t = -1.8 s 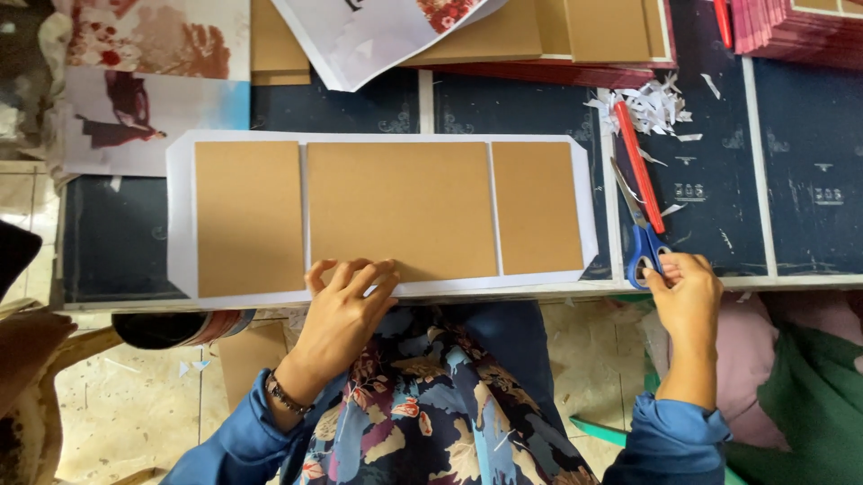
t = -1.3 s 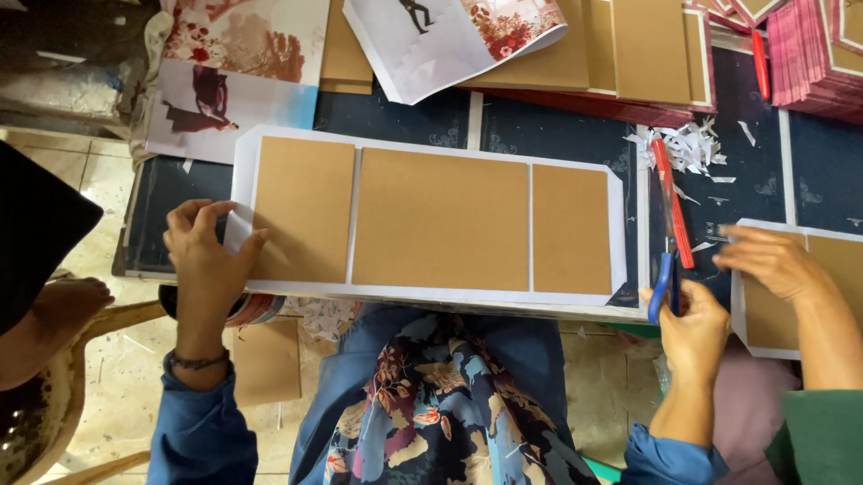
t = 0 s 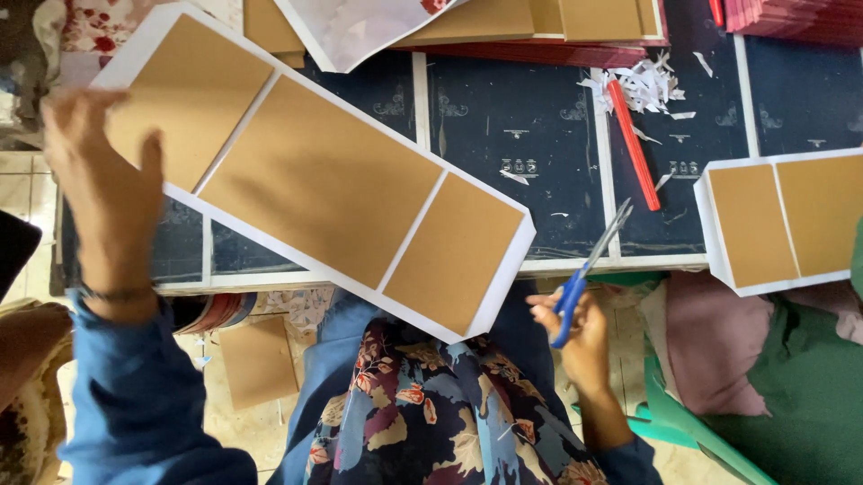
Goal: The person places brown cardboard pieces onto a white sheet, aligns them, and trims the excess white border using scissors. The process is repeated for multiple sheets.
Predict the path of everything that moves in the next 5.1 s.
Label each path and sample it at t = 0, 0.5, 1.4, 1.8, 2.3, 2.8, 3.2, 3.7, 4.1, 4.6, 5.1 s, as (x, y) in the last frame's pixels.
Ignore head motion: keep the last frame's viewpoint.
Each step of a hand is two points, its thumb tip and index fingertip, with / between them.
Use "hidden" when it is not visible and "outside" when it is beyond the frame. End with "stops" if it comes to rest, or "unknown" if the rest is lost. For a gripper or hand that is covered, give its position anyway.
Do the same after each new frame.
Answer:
white sheet with three brown cardboard panels: (324, 179) (324, 179) (429, 189) (427, 182) (432, 179) (432, 176) (432, 173) (431, 172) (420, 174) (431, 190) (430, 187)
blue-handled scissors: (585, 269) (550, 258) (562, 171) (345, 241) (345, 253) (343, 252) (339, 251) (338, 252) (398, 185) (316, 211) (312, 208)
left hand: (152, 137)/(125, 101) (338, 313)/(353, 315) (262, 250)/(237, 208) (262, 247)/(244, 200) (264, 248)/(250, 200) (264, 249)/(251, 197) (265, 247)/(251, 196) (264, 246)/(250, 198) (244, 249)/(230, 208) (282, 284)/(286, 290) (280, 286)/(286, 287)
right hand: (539, 309)/(553, 300) (492, 291)/(515, 282) (527, 198)/(557, 168) (383, 255)/(370, 226) (393, 260)/(365, 225) (388, 259)/(365, 227) (380, 256)/(363, 227) (383, 259)/(365, 228) (380, 231)/(389, 204) (343, 230)/(347, 192) (344, 226)/(345, 186)

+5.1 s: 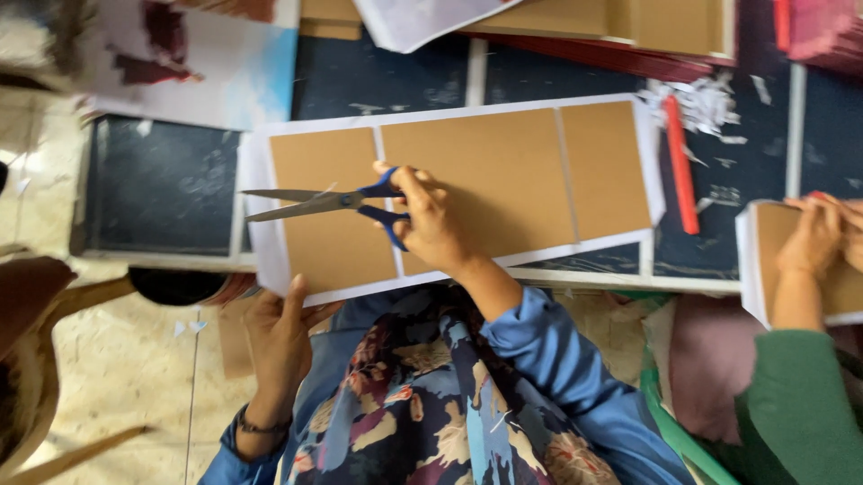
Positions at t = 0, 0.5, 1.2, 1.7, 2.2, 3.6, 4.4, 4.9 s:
white sheet with three brown cardboard panels: (468, 191) (369, 173) (348, 139) (358, 144) (354, 144) (345, 142) stops
blue-handled scissors: (348, 201) (660, 233) (607, 296) (597, 289) (590, 284) (579, 276) (576, 271) (572, 270)
left hand: (305, 276)/(310, 277) (141, 167)/(151, 191) (504, 293)/(496, 266) (487, 318)/(486, 309) (482, 320)/(477, 309) (467, 321)/(464, 319) stops
right hand: (377, 223)/(385, 183) (607, 264)/(628, 259) (606, 332)/(595, 337) (609, 330)/(592, 336) (602, 326)/(589, 334) (587, 316)/(585, 329) (583, 311)/(580, 321) (569, 312)/(571, 323)

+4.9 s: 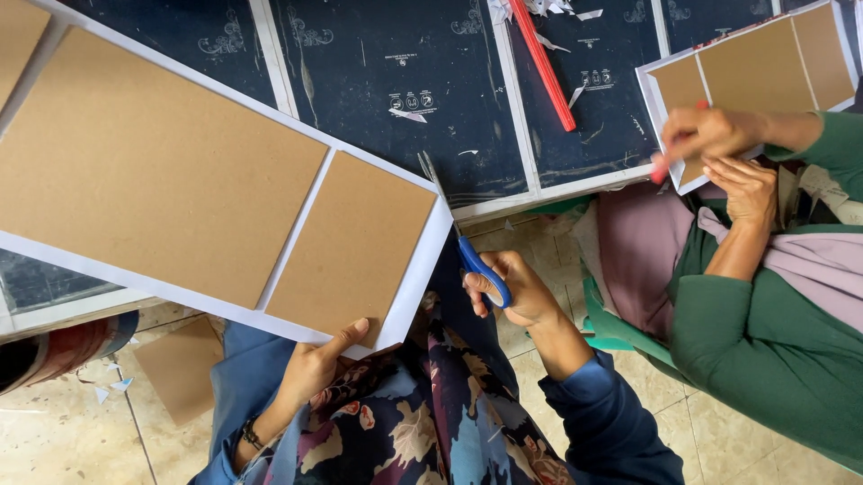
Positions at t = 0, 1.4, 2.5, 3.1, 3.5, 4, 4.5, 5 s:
white sheet with three brown cardboard panels: (155, 168) (252, 194) (242, 192) (242, 190) (245, 189) stops
blue-handled scissors: (458, 236) (577, 166) (511, 228) stops
left hand: (361, 326)/(370, 323) (421, 95)/(413, 83) (412, 56)/(414, 43) (413, 58)/(419, 42) (414, 59)/(417, 45) (414, 59)/(417, 44) (415, 61)/(418, 45) (415, 66)/(421, 47)
right hand: (465, 280)/(473, 288) (508, 208)/(536, 193) (483, 277)/(487, 282) (478, 272)/(477, 272) (480, 273)/(477, 271) (484, 274)/(475, 272) (478, 265)/(478, 276) (476, 259)/(475, 267)

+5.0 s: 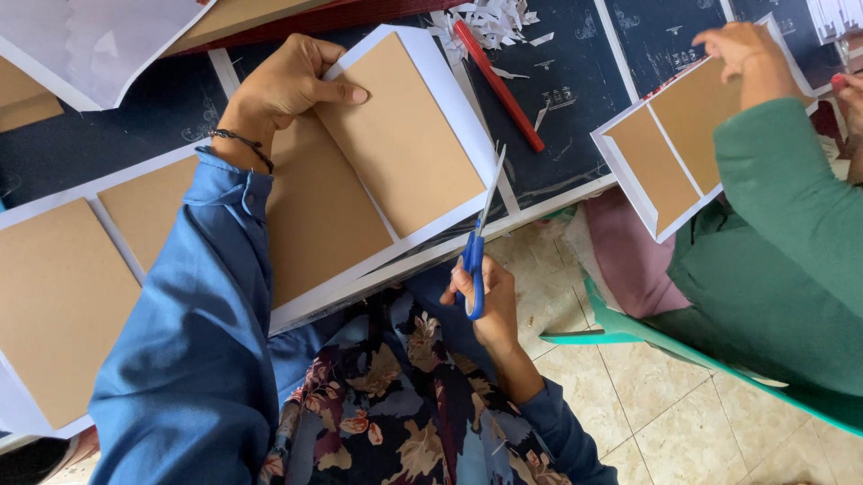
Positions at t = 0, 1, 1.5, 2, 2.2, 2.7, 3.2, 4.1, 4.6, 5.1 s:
white sheet with three brown cardboard panels: (235, 233) (237, 218) (165, 195) (80, 167) (137, 231) (166, 255) (199, 242) (214, 228) stops
blue-handled scissors: (479, 229) (514, 228) (506, 234) (495, 228) (479, 225) (496, 230) (469, 273) (467, 226) stops
left hand: (366, 98)/(371, 79) (360, 85)/(337, 89) unknown
right hand: (454, 267)/(456, 275) (480, 261)/(478, 266) (474, 266)/(473, 275) (465, 264)/(469, 268) (451, 266)/(457, 263) (470, 267)/(473, 273) (458, 315)/(458, 314) (447, 265)/(446, 275) (447, 267)/(449, 277) (445, 271)/(450, 282)

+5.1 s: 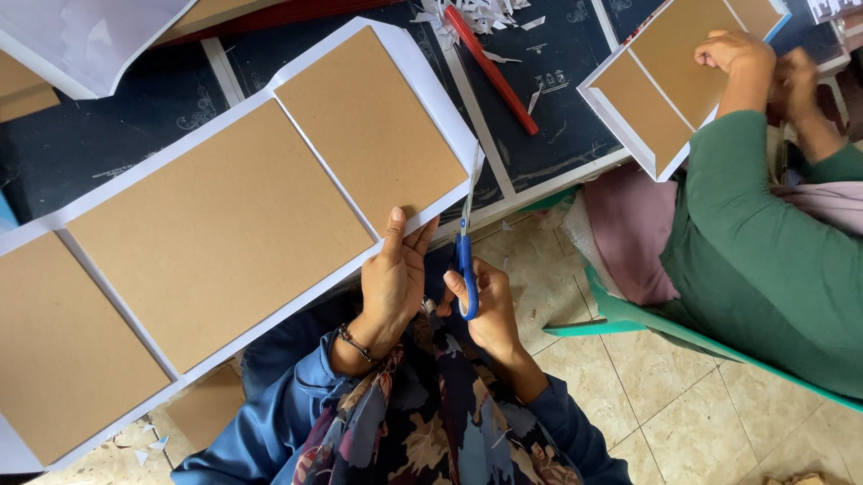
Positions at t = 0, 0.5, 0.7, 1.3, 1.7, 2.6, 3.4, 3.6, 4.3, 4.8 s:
white sheet with three brown cardboard panels: (213, 238) (216, 238) (218, 236) (221, 235) (195, 242) (156, 275) (127, 289) (136, 266) stops
blue-handled scissors: (464, 229) (463, 219) (464, 218) (464, 216) (475, 242) (499, 236) (463, 255) (463, 252) (478, 240) (473, 267)
small white paper scrap: hidden hidden hidden hidden hidden hidden hidden (291, 484) (391, 56) (417, 50)
left hand: (394, 217)/(413, 208) (395, 220)/(424, 221) (397, 219)/(420, 220) (397, 219)/(421, 222) (384, 239)/(389, 229) (356, 293)/(358, 283) (320, 372)/(335, 374) (300, 425)/(272, 462) (360, 89)/(380, 83) (360, 379)/(361, 394)
right hand: (444, 274)/(450, 285) (444, 257)/(444, 269) (441, 258)/(441, 271) (443, 256)/(443, 272) (469, 275)/(459, 292) (504, 269)/(491, 286) (484, 298)/(487, 309) (480, 298)/(482, 301) (489, 286)/(500, 290) (490, 308)/(491, 311)

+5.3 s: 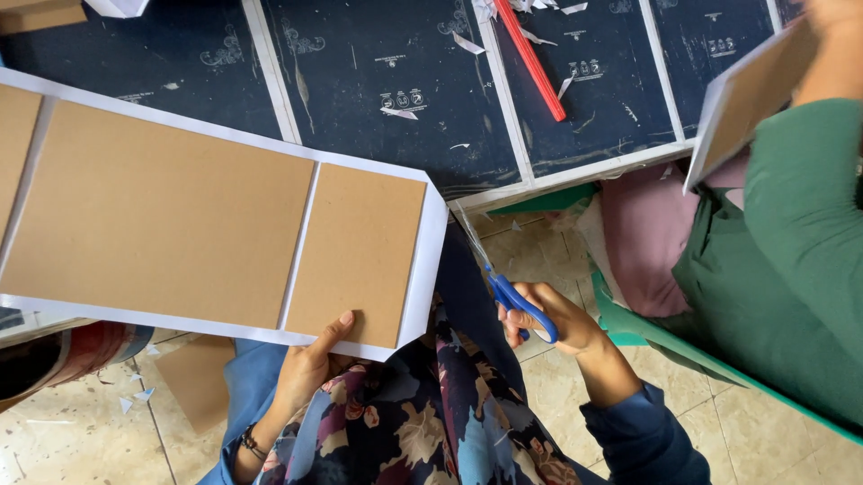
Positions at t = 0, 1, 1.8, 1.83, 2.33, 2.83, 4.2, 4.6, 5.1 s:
white sheet with three brown cardboard panels: (151, 216) (143, 212) (147, 210) (147, 211) (152, 209) (123, 193) outside outside outside
blue-handled scissors: (491, 272) (462, 251) (456, 245) (456, 245) (454, 241) (450, 102) (458, 146) (458, 146) (521, 135)
left hand: (350, 314)/(355, 324) (343, 323)/(343, 351) (342, 329)/(347, 344) (342, 329)/(347, 345) (343, 330)/(349, 343) (368, 269)/(373, 261) outside outside (83, 9)/(83, 6)
right hand: (507, 318)/(504, 322) (482, 296)/(491, 302) (465, 290)/(493, 295) (464, 291)/(494, 295) (456, 291)/(485, 298) (480, 154)/(486, 138) outside (552, 112)/(548, 105) (522, 181)/(518, 158)

